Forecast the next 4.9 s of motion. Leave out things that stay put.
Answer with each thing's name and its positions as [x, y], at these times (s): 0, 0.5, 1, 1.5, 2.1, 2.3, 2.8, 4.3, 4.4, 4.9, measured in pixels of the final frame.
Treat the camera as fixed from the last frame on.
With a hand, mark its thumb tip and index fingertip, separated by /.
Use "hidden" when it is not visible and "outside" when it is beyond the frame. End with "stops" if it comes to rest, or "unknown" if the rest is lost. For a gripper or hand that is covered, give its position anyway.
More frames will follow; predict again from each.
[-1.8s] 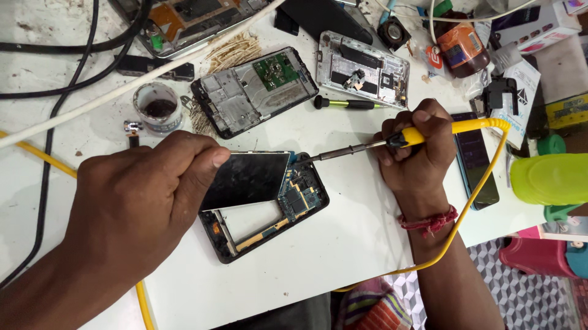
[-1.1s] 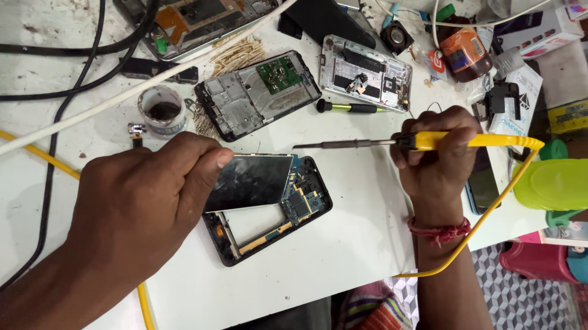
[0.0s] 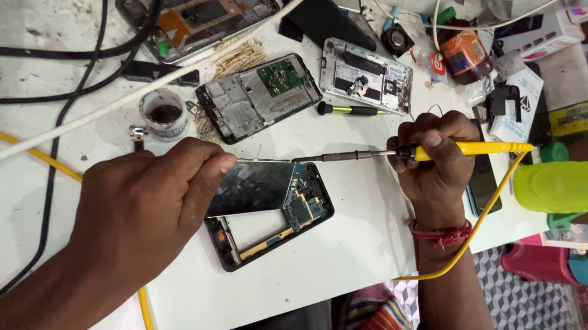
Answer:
yellow soldering iron: [420, 152] [416, 154] [411, 151] [407, 150] [404, 148] [416, 147] [422, 155] [432, 155] [426, 152] [422, 152]
right hand: [432, 135]/[432, 153] [426, 142]/[425, 154] [423, 147]/[420, 151] [417, 144]/[414, 148] [415, 141]/[411, 144] [435, 134]/[427, 147] [433, 134]/[431, 154] [444, 126]/[443, 153] [445, 124]/[436, 150] [435, 124]/[435, 151]

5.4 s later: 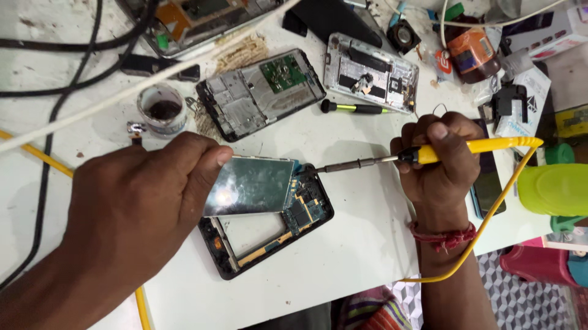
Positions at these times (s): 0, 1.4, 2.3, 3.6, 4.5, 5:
yellow soldering iron: [426, 155] [396, 92] [316, 204] [333, 189] [501, 161] [443, 174]
phone display panel with blue circuit board: [243, 186] [253, 199] stops
small white flux jar: [163, 109] [186, 130] [190, 132] [178, 123] [160, 123] [161, 117]
left hand: [223, 161]/[211, 159] [167, 145]/[166, 98] [186, 143]/[180, 101] [179, 138]/[160, 72] [160, 159]/[160, 84] [167, 181]/[178, 121]
right hand: [442, 129]/[437, 153] [455, 55]/[400, 91] [289, 233]/[319, 175] [316, 213]/[360, 179] [542, 145]/[495, 150] [465, 154]/[457, 178]

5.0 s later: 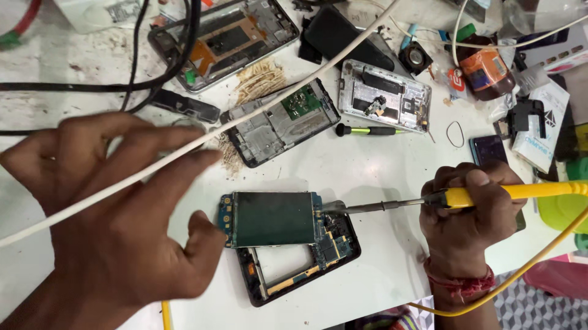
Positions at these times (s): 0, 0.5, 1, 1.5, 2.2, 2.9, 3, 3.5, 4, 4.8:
yellow soldering iron: [459, 197] [462, 200] [460, 202] [461, 199] [463, 198] [473, 213] [475, 212] [473, 210] [474, 209] [477, 207]
left hand: [192, 209]/[203, 154] [274, 271]/[270, 187] [265, 261]/[267, 192] [260, 263]/[272, 195] stops
right hand: [482, 178]/[474, 201] [481, 186]/[480, 194] [488, 177]/[477, 198] [489, 174]/[477, 191] [487, 177]/[478, 195] [503, 195]/[491, 199] [506, 192]/[493, 194] [505, 189]/[492, 192] [505, 186]/[498, 193] [505, 187]/[498, 195]

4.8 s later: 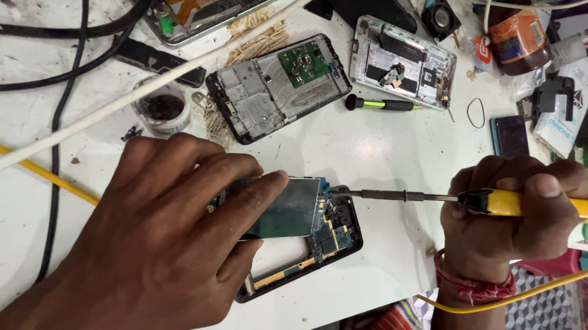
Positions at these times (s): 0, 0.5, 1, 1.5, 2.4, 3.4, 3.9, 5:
yellow soldering iron: [502, 203] [498, 202] [495, 199] [493, 199] [494, 200] [492, 208] [498, 204] [487, 219]
left hand: [255, 256]/[274, 181] [254, 251]/[273, 183] [253, 250]/[272, 183] [254, 244]/[273, 185] [254, 250]/[274, 194] [254, 255]/[266, 206] [254, 255]/[268, 203] [254, 253]/[262, 201]
right hand: [541, 183]/[527, 191] [538, 183]/[524, 189] [533, 179]/[520, 187] [527, 178]/[517, 188] [530, 179]/[515, 189] [518, 187]/[504, 202] [526, 179]/[506, 205] [499, 200]/[499, 206]

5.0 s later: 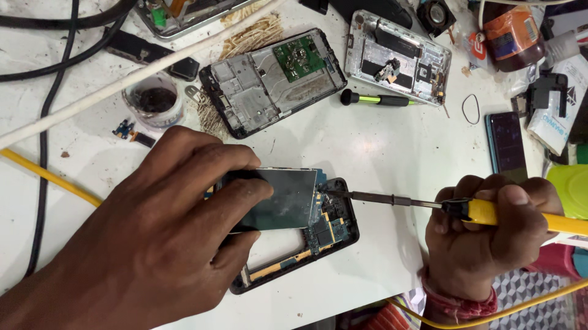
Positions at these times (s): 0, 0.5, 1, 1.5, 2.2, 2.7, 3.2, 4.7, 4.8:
yellow soldering iron: [481, 212] [485, 227] [471, 217] [479, 209] [472, 208] [475, 213] [470, 218] stops
left hand: [252, 246]/[260, 194] [252, 249]/[257, 189] [252, 249]/[257, 192] [252, 246]/[259, 191] [251, 247]/[258, 192] [251, 248]/[258, 191] [252, 244]/[258, 192] [253, 244]/[261, 178] [253, 245]/[261, 178]
right hand: [493, 193]/[493, 199] [522, 217]/[499, 207] [510, 215]/[484, 200] [504, 196]/[492, 191] [493, 190]/[476, 201] [497, 191]/[508, 195] [495, 199]/[487, 200] [498, 199]/[483, 199] [509, 200]/[479, 206]

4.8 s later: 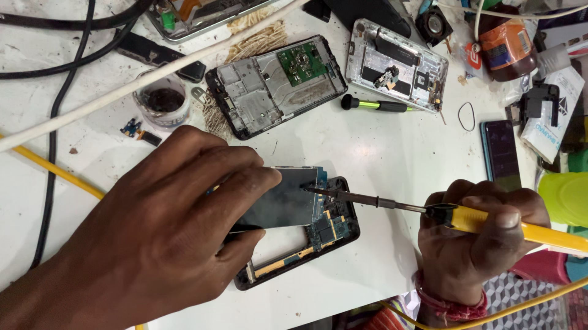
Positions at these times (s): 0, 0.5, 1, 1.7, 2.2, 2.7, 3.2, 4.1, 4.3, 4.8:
left hand: [256, 244]/[266, 179] [256, 243]/[268, 177] [256, 243]/[268, 179] [254, 241]/[262, 175] [252, 246]/[268, 151] [247, 238]/[265, 153] [245, 234]/[264, 153] [247, 240]/[267, 153] stops
right hand: [504, 206]/[475, 212] [506, 207]/[489, 205] [501, 199]/[472, 204] [472, 207]/[466, 206] [471, 198]/[508, 203] [510, 209]/[477, 218] [452, 197]/[511, 201] [463, 192]/[494, 186] [456, 191]/[494, 189] [447, 195]/[502, 196]

